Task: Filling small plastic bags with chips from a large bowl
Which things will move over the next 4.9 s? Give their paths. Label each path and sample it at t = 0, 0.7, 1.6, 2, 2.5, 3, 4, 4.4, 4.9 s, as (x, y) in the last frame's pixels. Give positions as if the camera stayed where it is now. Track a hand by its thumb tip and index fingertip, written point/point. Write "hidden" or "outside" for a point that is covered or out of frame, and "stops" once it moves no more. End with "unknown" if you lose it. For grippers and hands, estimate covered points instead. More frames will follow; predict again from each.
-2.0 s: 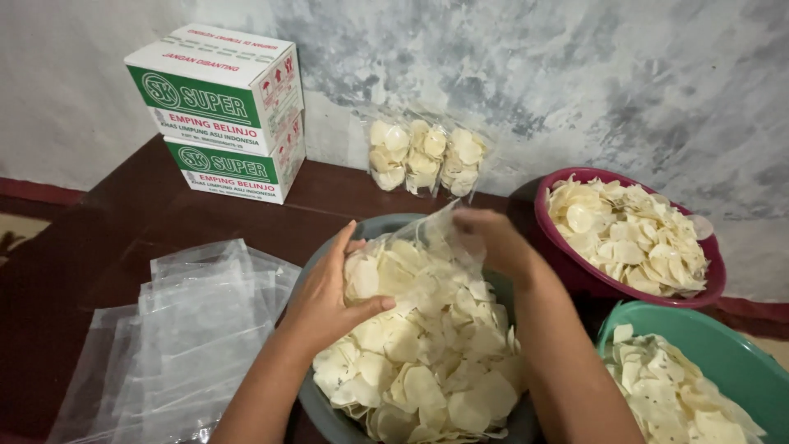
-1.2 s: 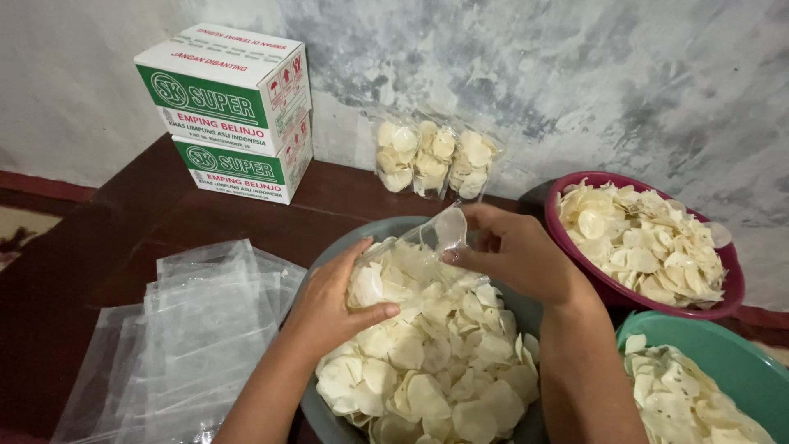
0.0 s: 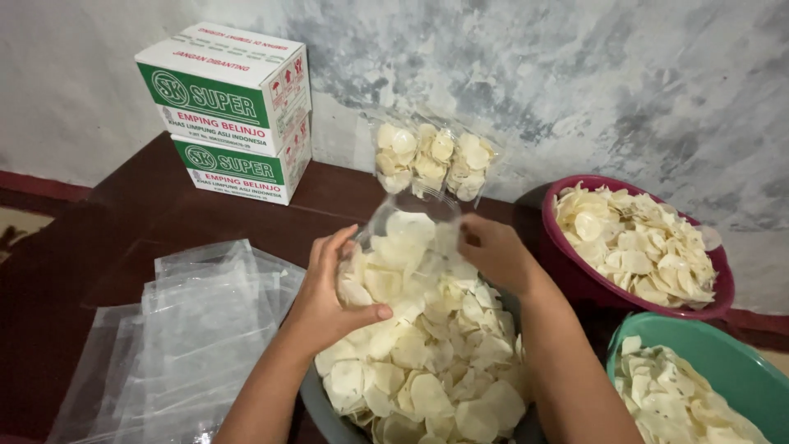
clear plastic bag partly filled with chips: (394, 253) (401, 259) (408, 269) (411, 274) (410, 280) (407, 277) (401, 278) stops
small bunch of pale chips: (412, 229) (450, 205) (410, 273) (413, 282) hidden hidden hidden hidden hidden
left hand: (394, 316)/(357, 229) (394, 309)/(356, 235) (411, 325)/(376, 243) (412, 331)/(378, 245) (408, 329)/(381, 246) (406, 320)/(379, 241) (356, 267)/(344, 234) (390, 343)/(357, 254) (385, 332)/(353, 258)
right hand: (457, 249)/(454, 237) (466, 217)/(477, 187) (445, 273)/(427, 256) (452, 297)/(434, 263) (438, 298)/(411, 267) (417, 295)/(405, 257) (418, 286)/(408, 274) (425, 287)/(403, 267) (456, 274)/(445, 256)

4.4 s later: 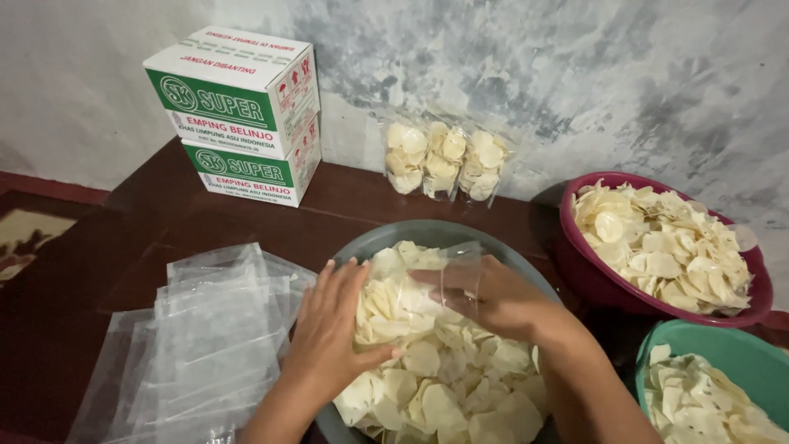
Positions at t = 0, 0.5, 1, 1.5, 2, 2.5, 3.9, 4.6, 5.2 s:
clear plastic bag partly filled with chips: (413, 296) (410, 291) (411, 298) (411, 303) (410, 279) (413, 274) (414, 293) (417, 305) (422, 307)
left hand: (400, 354)/(367, 263) (396, 343)/(363, 267) (395, 344)/(365, 266) (398, 345)/(369, 270) (389, 332)/(355, 266) (385, 326)/(348, 263) (396, 340)/(369, 274) (394, 348)/(376, 278) (397, 357)/(382, 282)
right hand: (436, 299)/(413, 277) (468, 286)/(457, 266) (434, 310)/(433, 298) (428, 307)/(432, 301) (509, 218)/(499, 212) (478, 302)/(459, 258) (462, 304)/(440, 302) (493, 328)/(432, 307) (465, 330)/(423, 306)

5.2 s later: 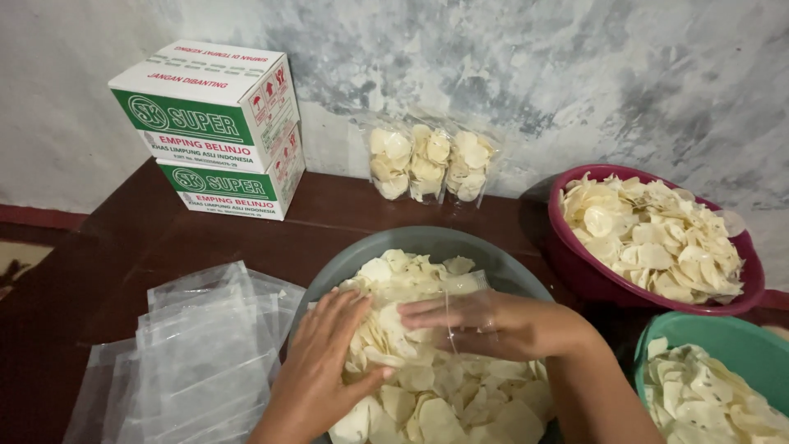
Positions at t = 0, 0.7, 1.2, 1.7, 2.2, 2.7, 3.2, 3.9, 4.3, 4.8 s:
clear plastic bag partly filled with chips: (411, 322) (410, 322) (406, 314) (404, 308) (408, 317) (404, 316) (405, 321) (405, 320) (407, 318) (402, 312)
left hand: (389, 373)/(369, 297) (387, 367)/(365, 296) (391, 362)/(358, 290) (388, 359)/(351, 291) (386, 360)/(361, 293) (386, 364)/(359, 290) (381, 366)/(360, 294) (387, 357)/(351, 293) (382, 350)/(354, 292) (388, 356)/(348, 291)
right hand: (455, 345)/(410, 324) (456, 356)/(432, 344) (456, 323)/(424, 311) (462, 313)/(435, 299) (454, 339)/(420, 303) (466, 319)/(422, 314) (454, 334)/(409, 304) (469, 334)/(454, 310) (458, 343)/(449, 305) (446, 311)/(458, 303)

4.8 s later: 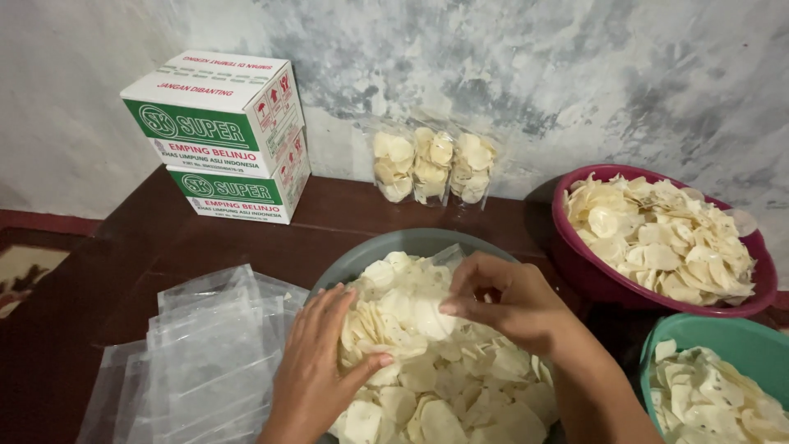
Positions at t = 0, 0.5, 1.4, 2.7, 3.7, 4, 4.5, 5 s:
clear plastic bag partly filled with chips: (404, 314) (406, 316) (407, 321) (406, 324) (409, 300) (403, 300) (405, 295) (411, 309)
pale round chip: hidden hidden hidden hidden hidden (454, 273) (439, 279) (410, 306)
left hand: (391, 359)/(350, 294) (394, 363)/(355, 295) (397, 371)/(361, 298) (393, 366)/(364, 301) (379, 352)/(344, 293) (380, 353)/(343, 292) (385, 340)/(354, 279) (391, 359)/(372, 288)
right hand: (447, 313)/(459, 305) (442, 312)/(441, 299) (437, 339)/(431, 338) (483, 350)/(414, 322) (466, 293)/(476, 296) (471, 272)/(472, 271) (471, 281)/(461, 275) (438, 312)/(443, 309)

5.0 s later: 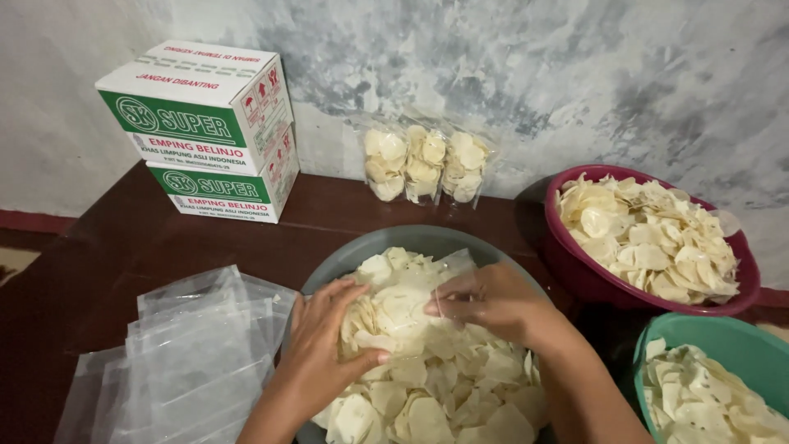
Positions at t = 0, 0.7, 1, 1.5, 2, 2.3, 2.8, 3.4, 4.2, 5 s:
clear plastic bag partly filled with chips: (404, 308) (405, 310) (405, 310) (402, 310) (399, 289) (394, 283) (404, 291) (406, 293) (402, 296) (402, 303)
few pale round chips: hidden hidden hidden hidden hidden hidden hidden hidden (450, 266) (432, 313)
left hand: (384, 359)/(365, 288) (388, 361)/(367, 289) (386, 360)/(364, 288) (386, 357)/(366, 289) (377, 344)/(351, 281) (368, 335)/(338, 273) (376, 344)/(351, 279) (377, 344)/(352, 280) (382, 348)/(354, 284) (375, 340)/(358, 285)
right hand: (432, 312)/(437, 309) (437, 321)/(420, 309) (459, 317)/(429, 305) (457, 311)/(447, 301) (498, 235)/(487, 228) (439, 291)/(442, 278) (431, 282)/(435, 289) (452, 268)/(452, 265) (460, 280)/(469, 254) (455, 293)/(445, 277)

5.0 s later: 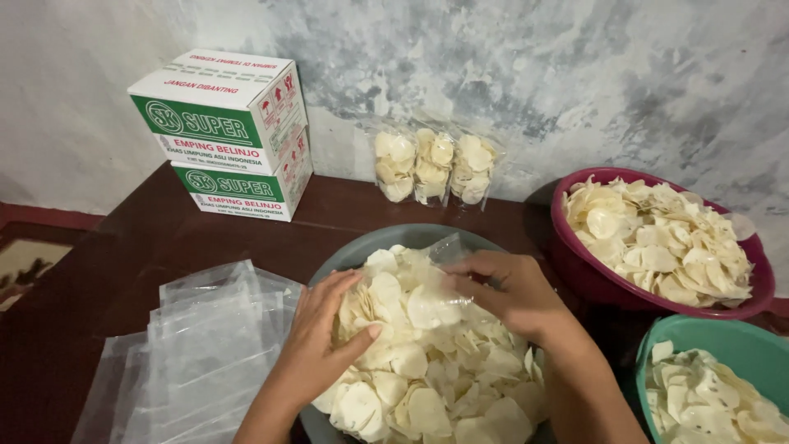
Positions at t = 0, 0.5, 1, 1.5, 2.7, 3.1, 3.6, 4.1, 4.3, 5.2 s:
pale round chip: hidden hidden hidden hidden hidden hidden hidden (500, 239) (447, 277) (447, 288)
left hand: (376, 330)/(360, 278) (380, 334)/(353, 281) (373, 327)/(358, 285) (376, 330)/(356, 290) (393, 360)/(366, 278) (384, 345)/(351, 271) (387, 346)/(356, 272) (389, 348)/(356, 274) (394, 348)/(363, 277) (239, 252)/(300, 227)
right hand: (453, 285)/(444, 271) (444, 288)/(446, 281) (434, 314)/(433, 300) (428, 313)/(426, 307) (439, 315)/(423, 303) (473, 309)/(446, 273) (462, 276)/(454, 262) (523, 243)/(540, 225) (466, 281)/(468, 264) (473, 286)/(463, 276)

